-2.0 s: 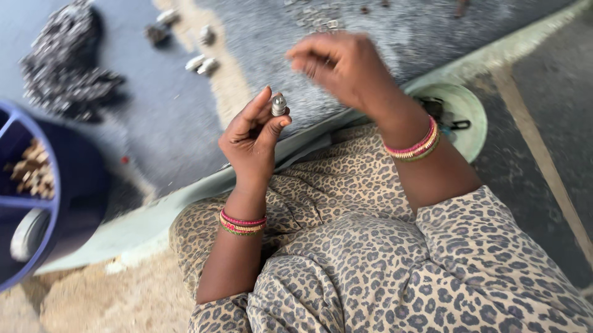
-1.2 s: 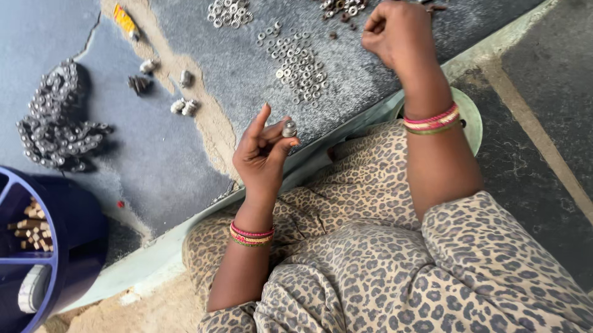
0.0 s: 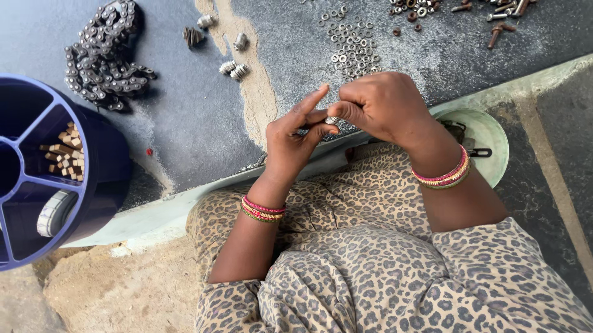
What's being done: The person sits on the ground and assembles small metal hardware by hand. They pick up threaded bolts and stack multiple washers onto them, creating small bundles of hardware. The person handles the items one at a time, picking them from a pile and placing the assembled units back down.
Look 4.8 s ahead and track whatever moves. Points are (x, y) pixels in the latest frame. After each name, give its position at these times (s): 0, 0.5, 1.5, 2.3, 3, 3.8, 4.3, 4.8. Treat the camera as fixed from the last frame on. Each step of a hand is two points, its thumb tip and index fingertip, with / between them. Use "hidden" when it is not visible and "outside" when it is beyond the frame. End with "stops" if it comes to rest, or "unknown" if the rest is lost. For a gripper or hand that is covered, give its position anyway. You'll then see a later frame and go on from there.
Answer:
bolt stacked with washers: (332, 119) (328, 111) (324, 106) (326, 107) (333, 110) (293, 97) (273, 90) (273, 90)
pile of silver washers: (352, 48) (352, 48) (352, 48) (352, 48) (352, 48) (352, 48) (352, 48) (353, 81)
left hand: (333, 126)/(323, 86) (328, 121)/(312, 82) (323, 116)/(307, 80) (328, 120)/(317, 86) (332, 120)/(332, 96) (301, 97)/(297, 80) (310, 109)/(314, 89) (296, 115)/(307, 85)
right hand: (328, 110)/(355, 107) (340, 108)/(339, 98) (335, 105)/(337, 98) (335, 103)/(339, 93) (334, 92)/(346, 94) unknown

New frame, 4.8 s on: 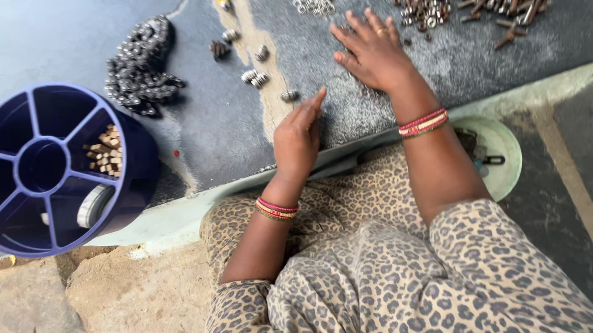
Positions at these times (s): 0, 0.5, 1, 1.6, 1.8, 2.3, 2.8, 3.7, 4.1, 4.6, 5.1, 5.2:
bolt with a few washers: hidden hidden hidden (312, 113) (317, 113) (330, 113) (330, 109) (331, 102) stops
pile of silver washers: (367, 88) (358, 81) (352, 77) (356, 67) stops
small bunch of washers: hidden hidden hidden hidden hidden hidden (371, 60) (336, 86) (337, 84) (340, 82) (337, 87) (336, 88)
left hand: (312, 117)/(324, 89) (317, 112)/(327, 88) (314, 112)/(323, 87) (325, 110)/(322, 93) (328, 112)/(332, 98) (339, 116)/(336, 103) (336, 116)/(336, 104) (330, 106)/(325, 100) (330, 107)/(322, 104) (332, 107)/(320, 94) stops
right hand: (336, 60)/(335, 28) (355, 83)/(350, 68) (332, 100)/(348, 33) (351, 91)/(346, 69) (362, 111)/(361, 61) (364, 75)/(361, 64) (368, 64)/(368, 55) (331, 90)/(328, 83) (328, 98)/(318, 93) (336, 87)/(334, 78) (332, 93)/(331, 83) (331, 94)/(330, 83)

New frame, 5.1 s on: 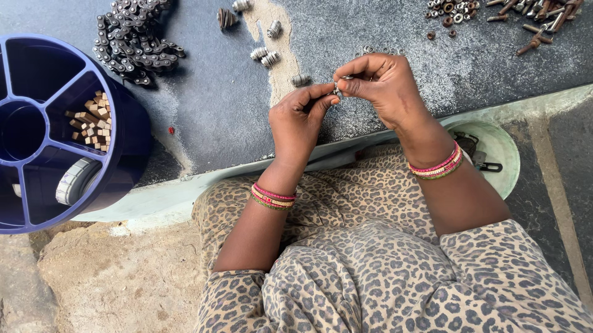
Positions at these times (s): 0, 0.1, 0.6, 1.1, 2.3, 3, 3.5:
small bunch of washers: (347, 78) (346, 79) (348, 73) (345, 75) (341, 83) (344, 84) (336, 83)
left hand: (337, 98)/(330, 86) (336, 98)/(329, 86) (336, 96)/(325, 80) (333, 96)/(314, 71) (332, 96)/(317, 78) (332, 99)/(321, 83) (332, 100)/(325, 83)

